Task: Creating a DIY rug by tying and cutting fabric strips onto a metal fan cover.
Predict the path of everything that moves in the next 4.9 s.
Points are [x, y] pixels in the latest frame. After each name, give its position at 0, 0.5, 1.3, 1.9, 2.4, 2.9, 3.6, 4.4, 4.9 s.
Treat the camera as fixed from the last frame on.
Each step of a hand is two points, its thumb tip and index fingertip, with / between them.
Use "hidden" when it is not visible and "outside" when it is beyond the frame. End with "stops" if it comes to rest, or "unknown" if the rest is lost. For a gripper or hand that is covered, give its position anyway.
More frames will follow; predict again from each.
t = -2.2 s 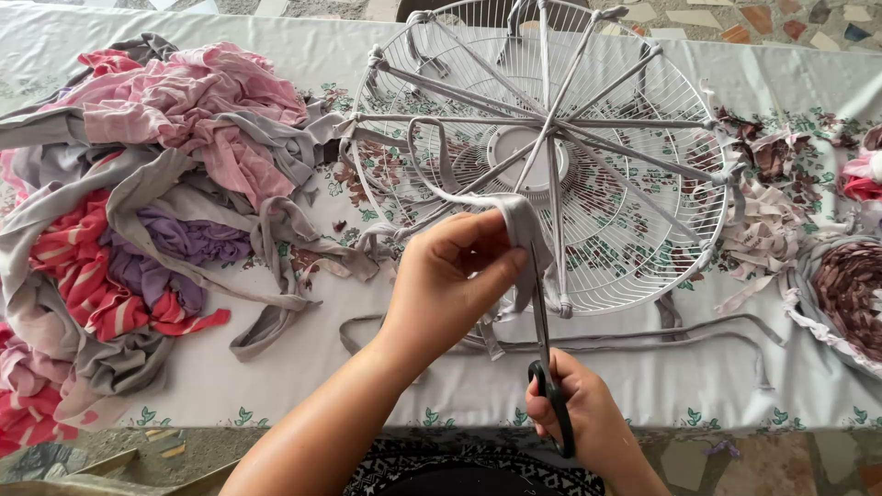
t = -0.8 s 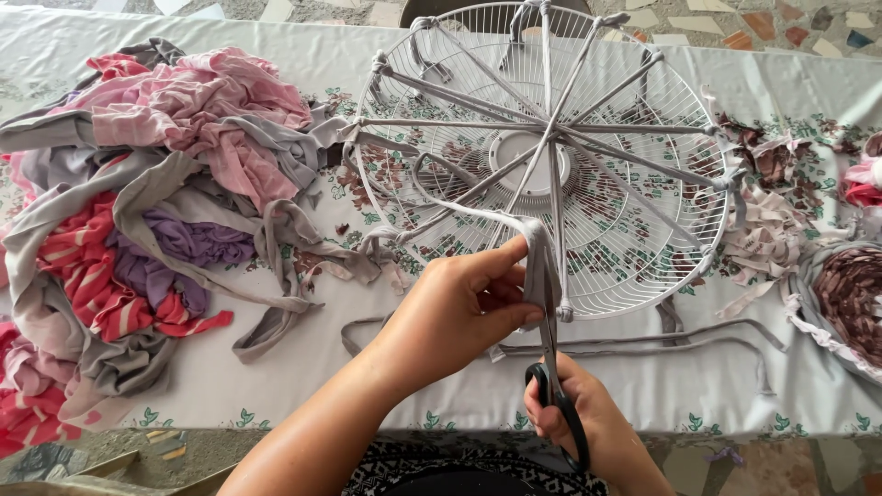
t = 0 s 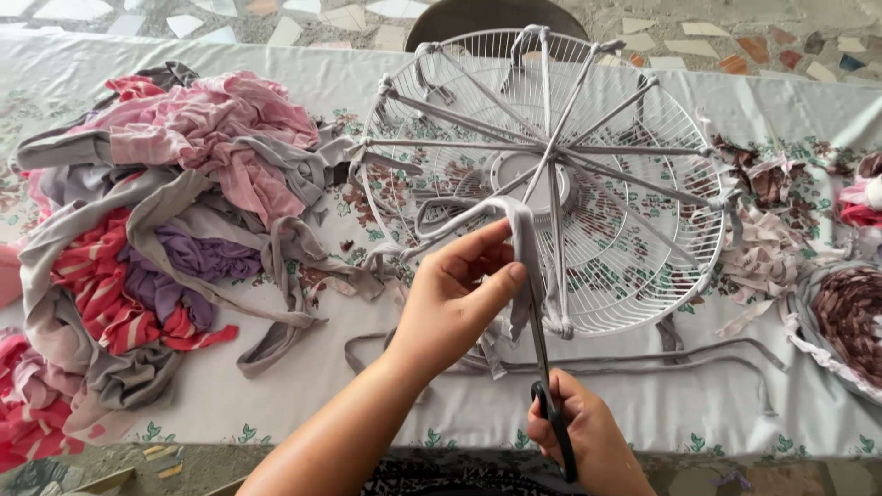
thin gray fabric strip: [521, 223] [516, 231] [507, 246] [519, 246] [533, 272] [525, 268] [527, 254] [525, 253] [520, 250]
left hand: [519, 278]/[519, 224] [510, 281]/[509, 226] [512, 322]/[509, 241] [510, 321]/[509, 242] [523, 343]/[534, 275] [544, 316]/[541, 260] [513, 299]/[517, 239] [510, 305]/[515, 231] [507, 314]/[513, 234]
right hand: [530, 422]/[538, 415] [539, 436]/[538, 423] [545, 420]/[539, 426] [523, 443]/[529, 437] [539, 442]/[528, 430] [545, 431]/[545, 423] [544, 428]/[546, 417] [540, 430]/[545, 424] [555, 441]/[547, 432]

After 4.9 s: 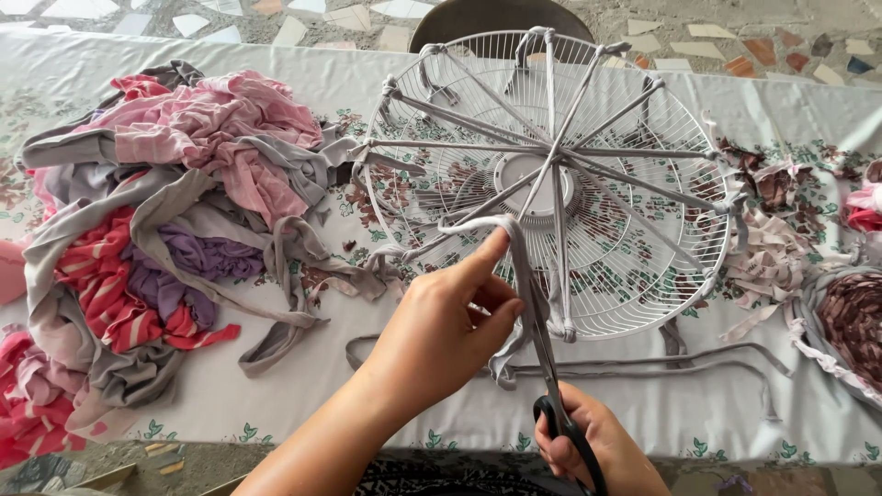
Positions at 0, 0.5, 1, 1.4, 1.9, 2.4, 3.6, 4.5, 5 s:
thin gray fabric strip: [520, 251] [528, 248] [544, 261] [538, 261] [529, 256] [514, 254] [523, 257] [517, 267] [522, 255]
left hand: [506, 315]/[513, 235] [512, 314]/[520, 225] [520, 331]/[537, 244] [518, 329]/[535, 239] [551, 312]/[540, 235] [512, 306]/[522, 226] [512, 317]/[524, 227] [511, 279]/[516, 259] [519, 295]/[517, 233]
right hand: [554, 443]/[547, 434] [556, 447]/[549, 438] [569, 442]/[546, 427] [550, 431]/[543, 419] [544, 437]/[544, 427] [550, 417]/[539, 428] [543, 442]/[549, 432] [539, 444]/[546, 430] [550, 434]/[552, 425]

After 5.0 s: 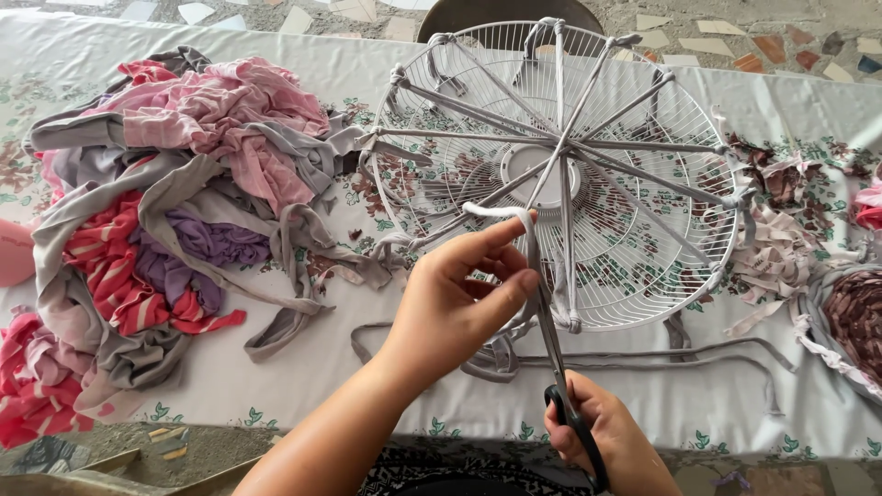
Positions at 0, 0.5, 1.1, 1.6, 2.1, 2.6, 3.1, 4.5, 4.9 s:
black-handled scissors: [560, 375] [557, 378] [563, 377] [561, 380] [647, 361] [638, 287] [634, 303] [652, 291] [570, 381]
thin gray fabric strip: [532, 248] [517, 244] [529, 243] [531, 247] [485, 262] [537, 280] [488, 278] [527, 288] [504, 262]
left hand: [528, 288]/[527, 226] [520, 276]/[518, 221] [518, 279]/[519, 213] [523, 289]/[521, 218] [479, 239]/[491, 244] [556, 304]/[576, 284] [437, 189]/[470, 179] [530, 320]/[525, 318] [506, 288]/[500, 220]
right hand: [553, 428]/[555, 419] [545, 432]/[552, 423] [552, 436]/[556, 423] [560, 444]/[551, 429] [614, 405]/[612, 392] [550, 313]/[581, 298] [555, 357]/[572, 329] [563, 333]/[589, 306] [559, 433]/[553, 419]

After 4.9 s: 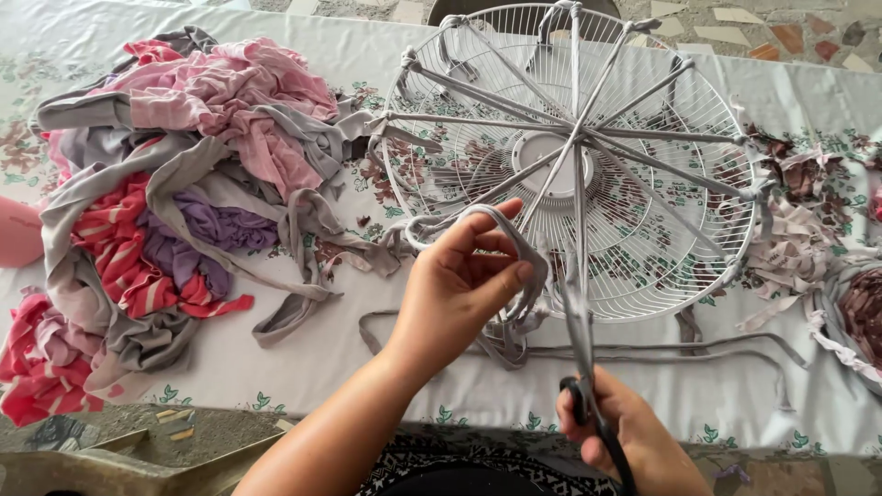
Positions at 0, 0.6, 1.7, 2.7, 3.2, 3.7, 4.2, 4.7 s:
black-handled scissors: [584, 372] [567, 372] [575, 364] [648, 292] [846, 369] [859, 370] [833, 332] [839, 350]
thin gray fabric strip: [524, 251] [536, 254] [554, 258] [560, 261] [568, 288] [770, 389] [688, 359] [612, 319]
left hand: [525, 277]/[520, 207] [539, 298]/[535, 206] [545, 325]/[566, 222] [573, 297]/[538, 177] [294, 195]/[310, 195] [346, 228]/[365, 241] [597, 366]/[601, 377] [439, 331]/[438, 308]
right hand: [572, 424]/[566, 410] [560, 430]/[552, 416] [558, 411]/[568, 409] [561, 339]/[581, 316] [873, 351]/[878, 342] [821, 333]/[827, 334] [785, 397]/[782, 352] [785, 319]/[809, 306]

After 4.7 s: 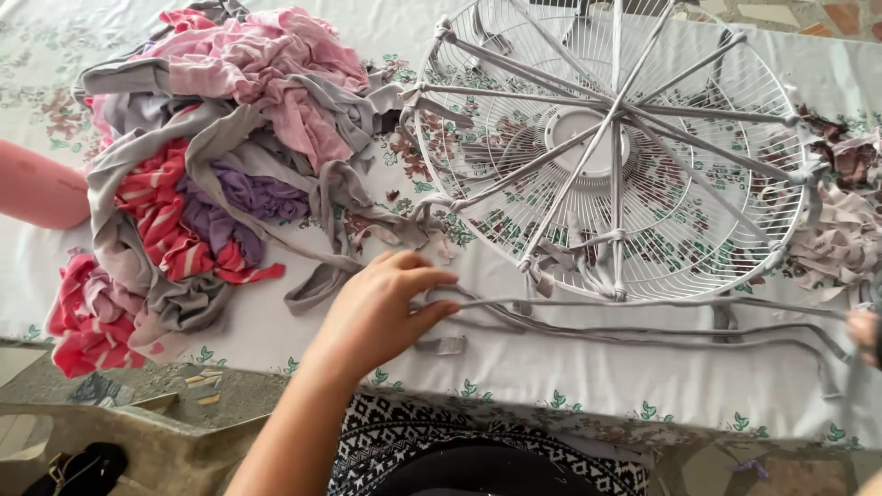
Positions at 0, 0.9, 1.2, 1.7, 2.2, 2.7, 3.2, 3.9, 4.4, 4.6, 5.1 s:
black-handled scissors: [875, 342] [732, 195] [643, 229] [654, 231] [796, 274] [775, 244] [682, 214] [662, 212] [666, 218] [677, 207] [675, 211]
thin gray fabric strip: [634, 303] [565, 313] stops
long wide gray fabric strip: [200, 152] [200, 152] [200, 165] [575, 253] [562, 224] [562, 245] [553, 251] [505, 234] [516, 259] [527, 259] [525, 266]
pale gray fabric strip: [138, 145] [138, 145] [138, 145] [138, 145] [138, 145] [138, 145] [138, 145] [138, 145] [138, 145] [137, 125] [407, 92]
left hand: [453, 311]/[453, 287] [355, 84]/[309, 42] [258, 199]/[212, 236] [566, 289]/[577, 269] [388, 229]/[384, 224] [326, 175]/[308, 138] [541, 246]/[536, 238] [457, 218]/[475, 222] [181, 183]/[131, 150] [140, 159]/[110, 163] [408, 177]/[420, 135]
right hand: [818, 308]/[846, 296] [689, 246]/[651, 238] [604, 306]/[588, 287] [572, 312]/[580, 275] [822, 243]/[818, 227] [760, 228]/[761, 210] [614, 269]/[621, 212] [590, 254]/[599, 224] [599, 258]/[604, 236] [597, 263]/[597, 245] [589, 256]/[599, 246]

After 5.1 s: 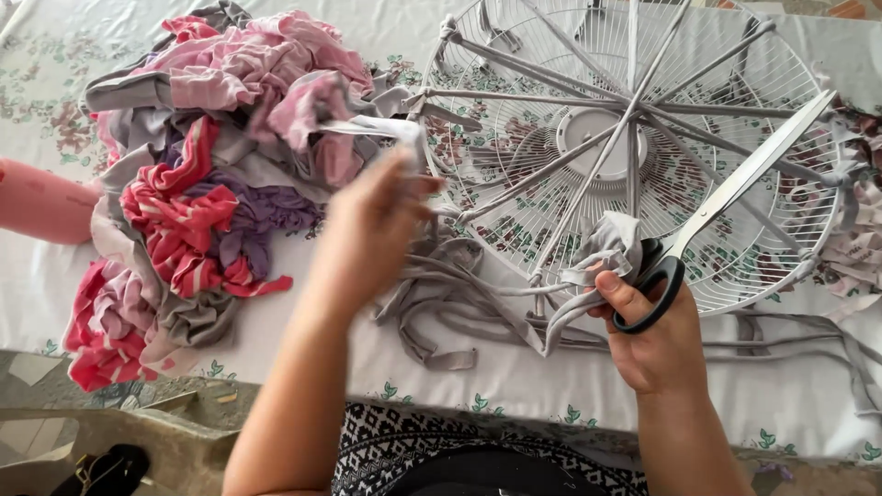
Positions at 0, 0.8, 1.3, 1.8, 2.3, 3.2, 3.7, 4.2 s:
black-handled scissors: [693, 227] [697, 228] [731, 236] [811, 220] [763, 227] [838, 237] [810, 234] [800, 233]
long wide gray fabric strip: [531, 291] [608, 255] [564, 317] [589, 257] [559, 213] [569, 203] [557, 221] [553, 222]
pale gray fabric strip: [393, 132] [505, 229] [353, 107] stops
left hand: [412, 198]/[423, 156] [580, 352]/[586, 316] [449, 202]/[399, 217] [489, 281]/[507, 285] [471, 227]/[480, 202] [396, 208]/[397, 189] [372, 211]/[375, 203] [295, 127]/[313, 138]
right hand: [602, 275]/[613, 264] [618, 294]/[614, 276] [636, 276]/[644, 242] [715, 234]/[719, 209] [708, 238]/[690, 241] [768, 226]/[801, 219] [729, 241]/[760, 231] [712, 248]/[743, 236]

